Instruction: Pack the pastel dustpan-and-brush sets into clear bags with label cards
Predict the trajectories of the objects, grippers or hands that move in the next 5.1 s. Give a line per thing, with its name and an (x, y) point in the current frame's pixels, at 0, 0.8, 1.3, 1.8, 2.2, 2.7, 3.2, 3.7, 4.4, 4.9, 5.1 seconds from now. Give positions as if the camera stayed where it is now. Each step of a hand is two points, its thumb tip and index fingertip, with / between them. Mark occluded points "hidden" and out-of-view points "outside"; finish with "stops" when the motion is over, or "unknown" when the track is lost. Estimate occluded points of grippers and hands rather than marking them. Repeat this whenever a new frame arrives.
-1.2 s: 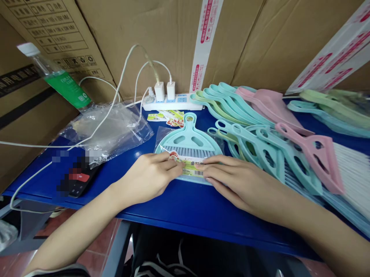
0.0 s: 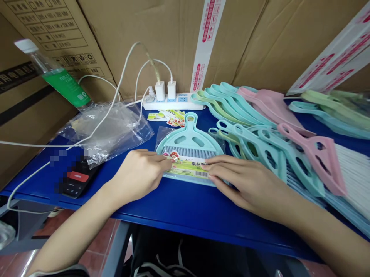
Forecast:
left hand: (161, 162)/(166, 170) (159, 158)/(159, 170) (155, 158)/(157, 168) (156, 148)/(155, 149) (160, 156)/(157, 149) (153, 158)/(159, 151) (153, 159)/(160, 154) (152, 160)/(158, 155) (151, 157)/(155, 154) (156, 152)/(160, 155) (170, 166)/(176, 166)
right hand: (212, 172)/(206, 178) (215, 171)/(208, 179) (215, 170)/(208, 178) (218, 168)/(212, 179) (221, 164)/(220, 176) (224, 163)/(224, 176) (226, 171)/(223, 180) (226, 168)/(225, 181) (226, 162)/(226, 174) (224, 168)/(224, 178) (221, 171)/(216, 177)

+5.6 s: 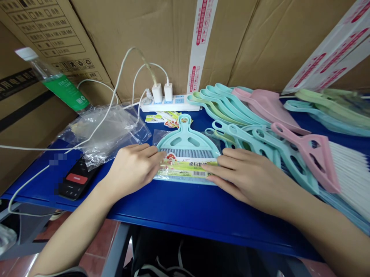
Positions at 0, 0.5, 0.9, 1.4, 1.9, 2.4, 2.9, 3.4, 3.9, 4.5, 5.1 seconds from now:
left hand: (159, 157)/(162, 158) (163, 160)/(170, 160) (169, 171)/(178, 167) (164, 162)/(169, 160) (161, 166)/(164, 159) (155, 156)/(166, 149) (154, 159)/(161, 155) (155, 162)/(158, 156) (152, 158)/(157, 146) (149, 162)/(157, 155) (144, 171)/(163, 156)
right hand: (208, 171)/(206, 173) (204, 177)/(195, 171) (200, 178)/(191, 169) (200, 178)/(191, 171) (201, 176)/(191, 172) (202, 175)/(191, 171) (203, 175)/(190, 171) (204, 174)/(190, 171) (204, 177)/(188, 173) stops

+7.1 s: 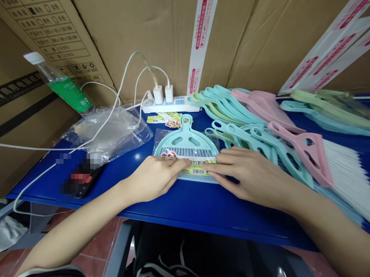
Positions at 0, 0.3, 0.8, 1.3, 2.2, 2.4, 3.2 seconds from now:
bagged mint dustpan-and-brush set: (187, 150) (187, 150) (188, 149) (188, 149) (187, 152) (188, 152) (190, 161)
left hand: (175, 170)/(187, 165) (176, 169)/(184, 166) (178, 166)/(184, 165) (179, 170)/(186, 168) (170, 158)/(177, 157) (160, 145)/(167, 143) (165, 147)/(157, 133)
right hand: (212, 167)/(203, 173) (216, 167)/(213, 176) (217, 166)/(219, 178) (218, 166)/(219, 179) (212, 167)/(220, 178) (211, 166)/(218, 168) (221, 156)/(216, 140)

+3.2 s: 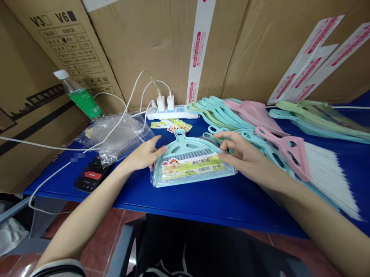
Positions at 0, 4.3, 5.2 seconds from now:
bagged mint dustpan-and-brush set: (190, 159) hidden (326, 110)
pink dustpan: (254, 113) (254, 113) (264, 110)
pink brush with white bristles: (298, 155) (298, 155) (306, 156)
left hand: (168, 148)/(161, 137) (202, 154)/(190, 162) (263, 124)/(262, 117)

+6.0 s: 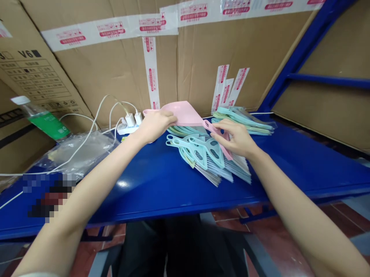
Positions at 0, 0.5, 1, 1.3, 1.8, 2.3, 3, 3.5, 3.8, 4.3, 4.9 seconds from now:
pink dustpan: (180, 115) (139, 162) (147, 186) (143, 188) (146, 188) (150, 188) (154, 188) (155, 188) stops
pink brush with white bristles: (227, 146) (184, 152) (143, 181) (146, 182) (144, 186) (148, 185) (151, 185) stops
left hand: (172, 123)/(172, 127) (122, 181)/(133, 182) (134, 198)/(140, 199) (129, 205)/(136, 200) (125, 168)/(119, 180) (127, 170)/(121, 183) (129, 173)/(131, 183) (131, 174)/(135, 179) (130, 175)/(136, 177) (131, 176)/(137, 174) (132, 174)/(133, 182)
right hand: (210, 133)/(205, 134) (164, 143)/(164, 146) (125, 174)/(127, 179) (128, 175)/(129, 176) (125, 180)/(122, 172) (137, 195)/(128, 176) (140, 192)/(129, 176) (142, 190)/(128, 179) (142, 189)/(127, 180) stops

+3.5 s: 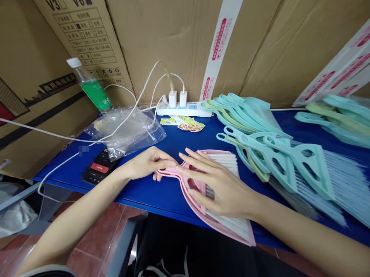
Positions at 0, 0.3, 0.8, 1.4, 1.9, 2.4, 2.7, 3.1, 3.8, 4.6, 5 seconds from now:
pink dustpan: (210, 193) (210, 193) (210, 193) (209, 196) (210, 196) (209, 197) (209, 197) (206, 182) (196, 176) stops
pink brush with white bristles: (205, 186) (205, 186) (205, 185) (204, 188) (205, 189) (204, 189) (204, 189) (203, 178) (191, 171) stops
left hand: (181, 167)/(180, 171) (181, 168)/(182, 170) (180, 168)/(183, 166) (183, 167)/(178, 174) (183, 167)/(180, 175) (184, 169)/(182, 174) (183, 167)/(182, 172) (179, 157)/(179, 163) (164, 155)/(161, 163) (184, 136)/(198, 132) (186, 131)/(198, 129)
right hand: (190, 188)/(172, 169) (190, 187)/(171, 171) (190, 185)/(173, 172) (190, 187)/(173, 174) (191, 188)/(173, 173) (190, 188)/(173, 174) (189, 190)/(172, 172) (190, 179)/(177, 160) (194, 171)/(191, 146) (204, 154)/(203, 134) (208, 148)/(209, 132)

